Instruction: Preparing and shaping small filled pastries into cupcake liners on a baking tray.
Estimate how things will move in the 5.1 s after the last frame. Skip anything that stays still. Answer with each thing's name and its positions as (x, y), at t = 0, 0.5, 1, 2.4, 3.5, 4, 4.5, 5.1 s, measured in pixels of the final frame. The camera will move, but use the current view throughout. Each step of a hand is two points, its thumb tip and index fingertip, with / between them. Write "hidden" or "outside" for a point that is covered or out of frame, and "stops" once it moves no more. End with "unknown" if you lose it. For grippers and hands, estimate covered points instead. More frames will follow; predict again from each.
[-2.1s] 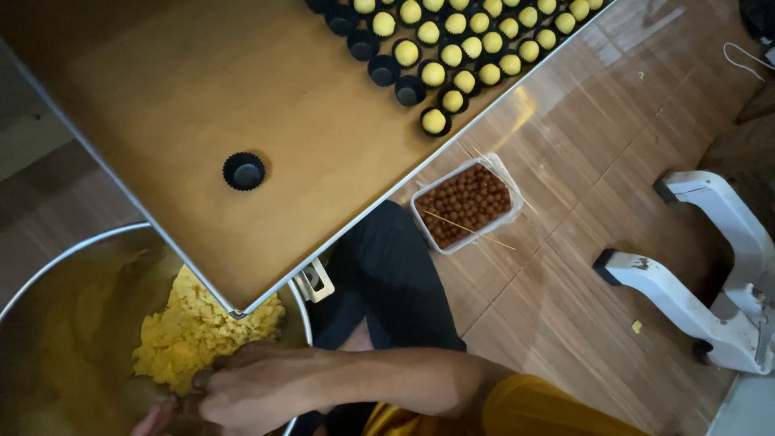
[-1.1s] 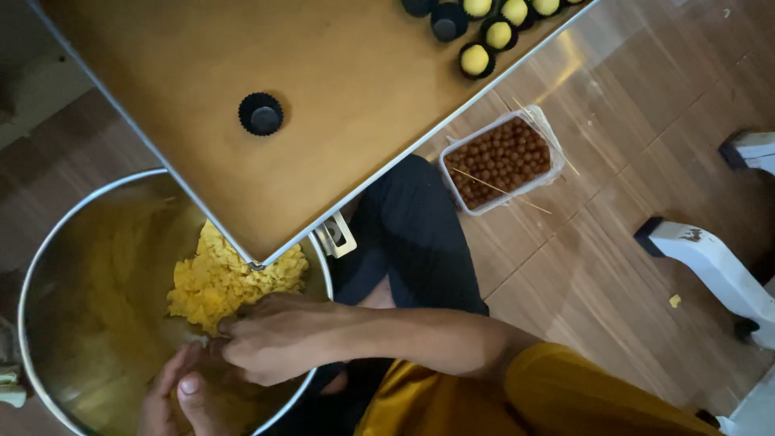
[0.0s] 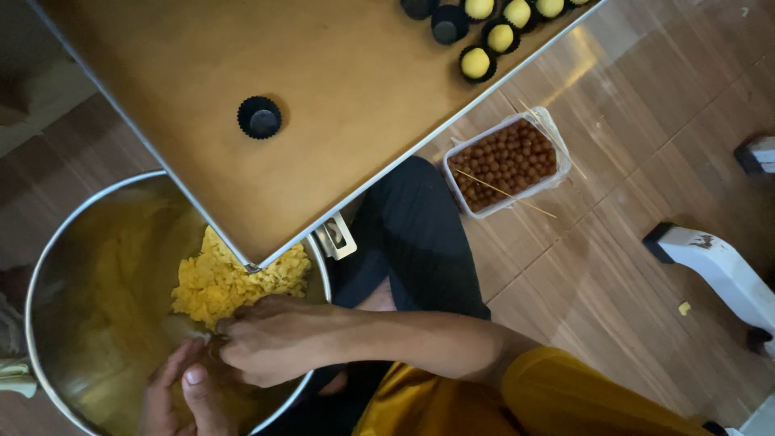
left hand: (194, 371)/(186, 348) (195, 380)/(197, 346) outside/(106, 412) outside outside outside outside outside
right hand: (243, 372)/(242, 360) (244, 376)/(241, 363) (202, 373)/(172, 360) (181, 287)/(184, 286) (212, 311)/(222, 307) (185, 309)/(203, 304) (222, 316)/(228, 310) (161, 337)/(139, 323)

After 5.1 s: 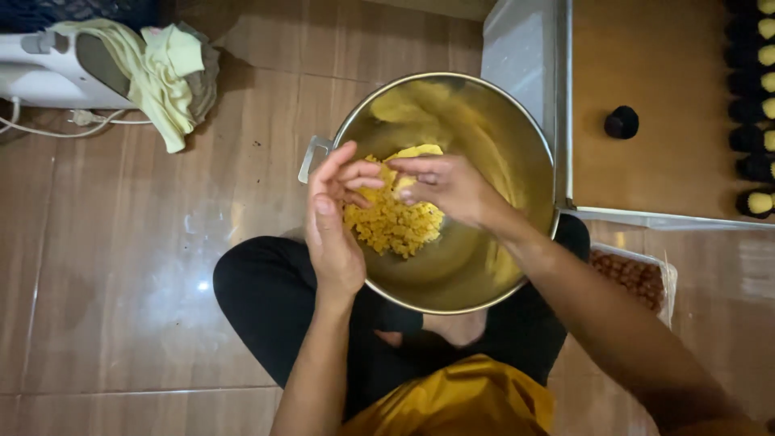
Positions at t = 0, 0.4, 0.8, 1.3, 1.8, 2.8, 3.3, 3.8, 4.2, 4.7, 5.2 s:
small piece of yellow dough: (404, 185) (458, 223) (480, 237) (471, 241) (469, 238) hidden hidden hidden hidden hidden hidden
left hand: (321, 200)/(348, 148) (455, 240)/(459, 187) (483, 262)/(481, 213) (487, 265)/(495, 214) (482, 256)/(480, 214) (553, 342)/(547, 239) (535, 392)/(548, 295) (537, 380)/(570, 300) (565, 400)/(592, 302) (549, 367)/(591, 271) (504, 357)/(498, 218)
right hand: (402, 194)/(392, 174) (460, 226)/(446, 179) (486, 238)/(479, 217) (475, 242)/(467, 225) (490, 230)/(472, 222) (570, 324)/(518, 196) (520, 210)/(411, 199) (517, 226)/(442, 204) (506, 218)/(420, 196) (544, 323)/(533, 250) (640, 307)/(605, 157)

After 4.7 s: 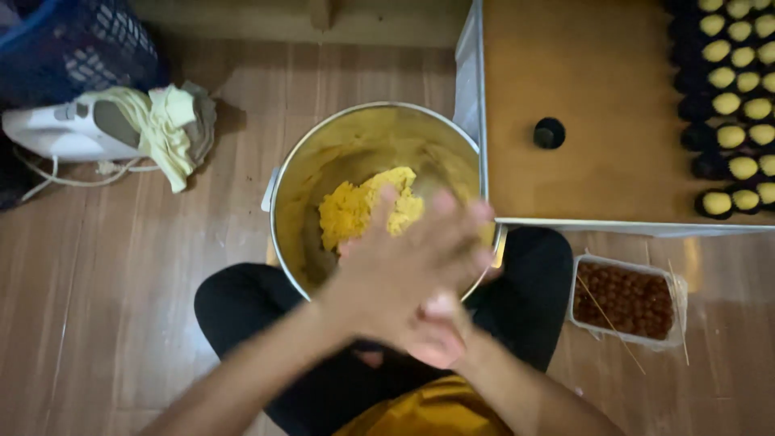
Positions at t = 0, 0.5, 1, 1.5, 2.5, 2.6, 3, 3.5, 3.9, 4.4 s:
small piece of yellow dough: hidden hidden (401, 269) (408, 282) (420, 306) (422, 323) (408, 322) (394, 290) (380, 290) (388, 292)
left hand: (476, 372)/(508, 276) (364, 349)/(411, 227) (315, 255)/(363, 165) (425, 347)/(451, 224) (350, 288)/(412, 196) (343, 297)/(416, 205) (336, 257)/(416, 214) (330, 241)/(396, 197) (322, 235)/(383, 202) (333, 243)/(395, 211)
right hand: (470, 328)/(467, 257) (492, 304)/(489, 166) (475, 275)/(418, 179) (496, 234)/(430, 168) (476, 241)/(452, 171) (479, 272)/(490, 166) (450, 265)/(432, 164) (403, 295)/(404, 191) (386, 277)/(401, 192) (392, 289)/(395, 220)

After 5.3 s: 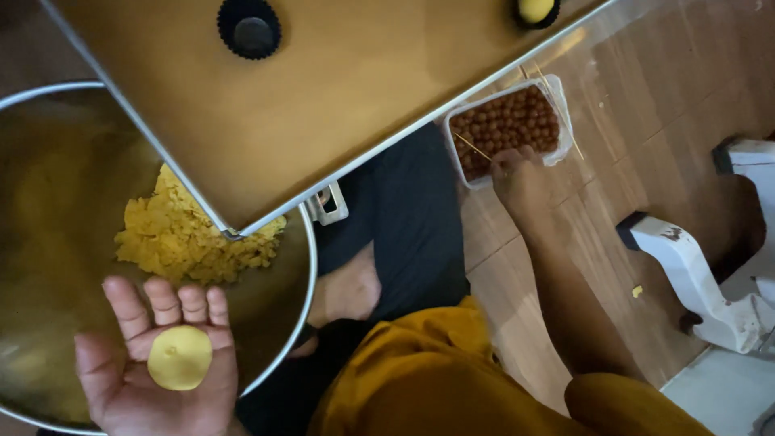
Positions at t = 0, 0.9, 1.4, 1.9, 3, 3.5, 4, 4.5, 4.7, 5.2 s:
small piece of yellow dough: (179, 357) (176, 355) (176, 359) (176, 356) (161, 382) (173, 385) (166, 381) (151, 394) (157, 386) (161, 383)
thin wooden skewer: (492, 160) (513, 156) (512, 159) (511, 167) (292, 319) (281, 319) (302, 308) (471, 172) stops
small brown filling ball: hidden hidden hidden hidden (166, 387) (160, 387) (154, 388) (148, 388) (154, 381) (158, 377)
left hand: (84, 343)/(122, 306) (87, 343)/(120, 324) (90, 344)/(121, 327) (92, 343)/(124, 326) (95, 359)/(124, 291) (158, 365)/(124, 289) (173, 364)/(101, 299) (99, 378)/(94, 309) (99, 371)/(101, 306) (95, 369)/(98, 309)
right hand: (495, 165)/(498, 159) (511, 159)/(511, 154) (502, 161)/(500, 155) (501, 168)/(497, 161) (279, 331)/(263, 329) (259, 340)/(239, 336) (289, 321)/(272, 319) (472, 174)/(470, 170) (476, 178)/(474, 174) (390, 176)/(380, 166)

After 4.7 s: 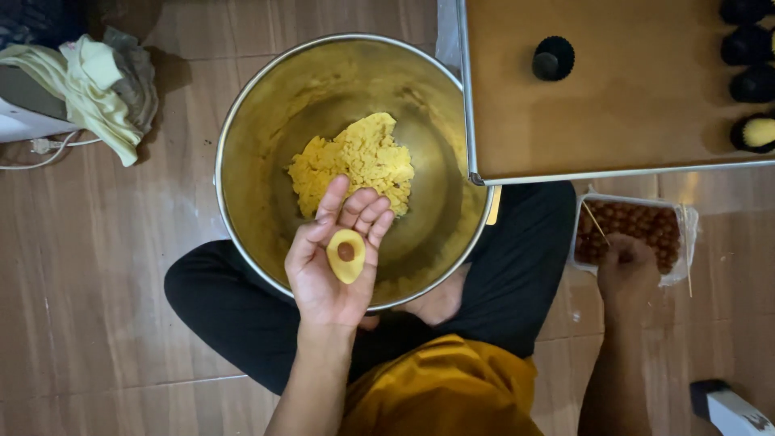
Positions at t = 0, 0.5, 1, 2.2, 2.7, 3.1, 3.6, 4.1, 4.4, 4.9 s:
small piece of yellow dough: (346, 256) (347, 256) (353, 253) hidden hidden hidden (351, 263) (356, 265) (360, 278) (415, 229)
small brown filling ball: (346, 251) (347, 251) (354, 249) hidden hidden hidden hidden hidden (360, 278) hidden
right hand: (615, 246)/(614, 242) (572, 200)/(571, 187) (498, 217)/(494, 205) (398, 257)/(394, 220) unknown

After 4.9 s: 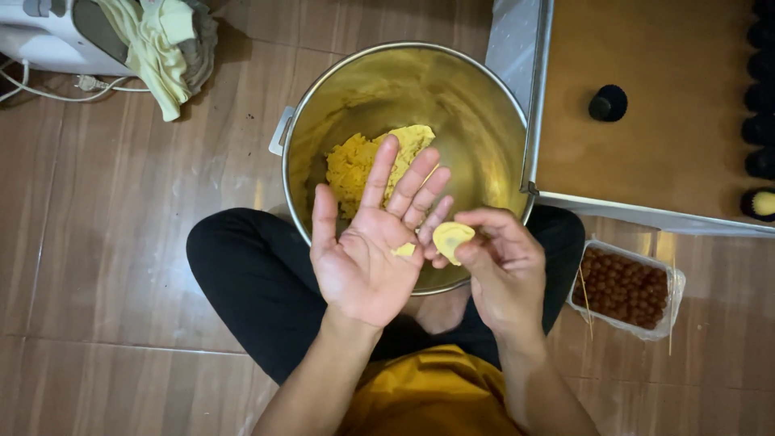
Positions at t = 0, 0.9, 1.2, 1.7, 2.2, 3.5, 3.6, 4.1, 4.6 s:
small piece of yellow dough: (452, 240) (445, 224) (453, 226) (440, 229) (429, 231) (434, 247) stops
left hand: (318, 185)/(396, 139) (325, 198)/(398, 150) (431, 234)/(442, 197) (434, 240)/(436, 214) (429, 246)/(422, 219) (445, 261)/(440, 216) (442, 259)/(440, 217) (439, 260)/(442, 221) (447, 259)/(444, 223)
right hand: (459, 245)/(460, 220) (449, 240)/(458, 211) (480, 228)/(458, 208) (459, 233)/(448, 206) (445, 238)/(435, 215) (451, 245)/(458, 185) (442, 250)/(456, 183) (440, 249)/(449, 187) (438, 251)/(440, 196)

